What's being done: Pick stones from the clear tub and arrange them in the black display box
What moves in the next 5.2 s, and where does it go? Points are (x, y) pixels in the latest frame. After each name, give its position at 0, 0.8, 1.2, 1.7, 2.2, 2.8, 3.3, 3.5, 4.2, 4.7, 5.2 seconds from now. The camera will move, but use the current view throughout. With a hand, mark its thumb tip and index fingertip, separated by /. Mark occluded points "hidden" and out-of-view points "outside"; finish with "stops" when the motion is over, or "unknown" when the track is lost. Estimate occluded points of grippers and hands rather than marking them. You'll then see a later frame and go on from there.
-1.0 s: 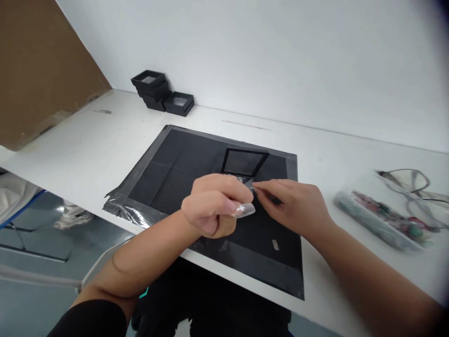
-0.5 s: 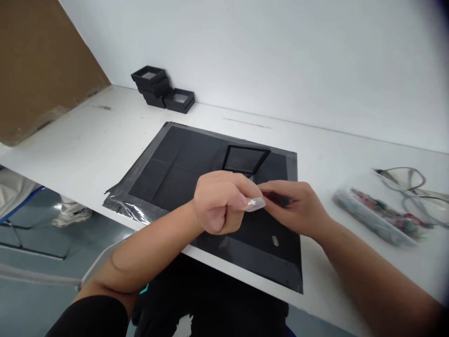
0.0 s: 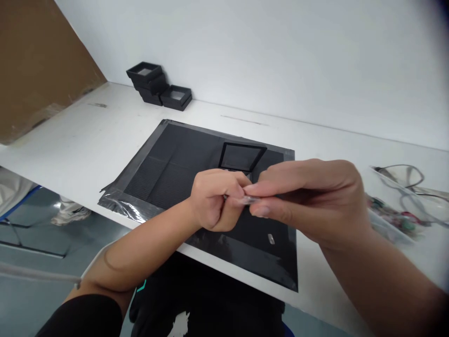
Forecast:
small translucent silvery nail-shaped stone: (249, 200) (284, 217) (277, 211) (274, 193) (271, 180) (241, 177) (245, 175) (242, 185) (246, 179) (243, 176) (248, 175)
left hand: (254, 203)/(243, 203) (276, 208)/(269, 206) (267, 196)/(270, 202) (255, 179)/(269, 184) (265, 180)/(272, 175) (225, 144)/(232, 131) (209, 143)/(229, 144) (206, 151)/(225, 156) (216, 157)/(237, 166) (214, 153)/(239, 165) (236, 147)/(222, 172)
right hand: (244, 208)/(244, 196) (282, 234)/(270, 190) (265, 218)/(268, 192) (261, 194)/(256, 187) (266, 185)/(262, 184) (244, 178)/(246, 174) (246, 178)/(247, 173) (243, 187)/(240, 182) (251, 182)/(248, 183) (253, 180)/(245, 180) (255, 174)/(246, 174)

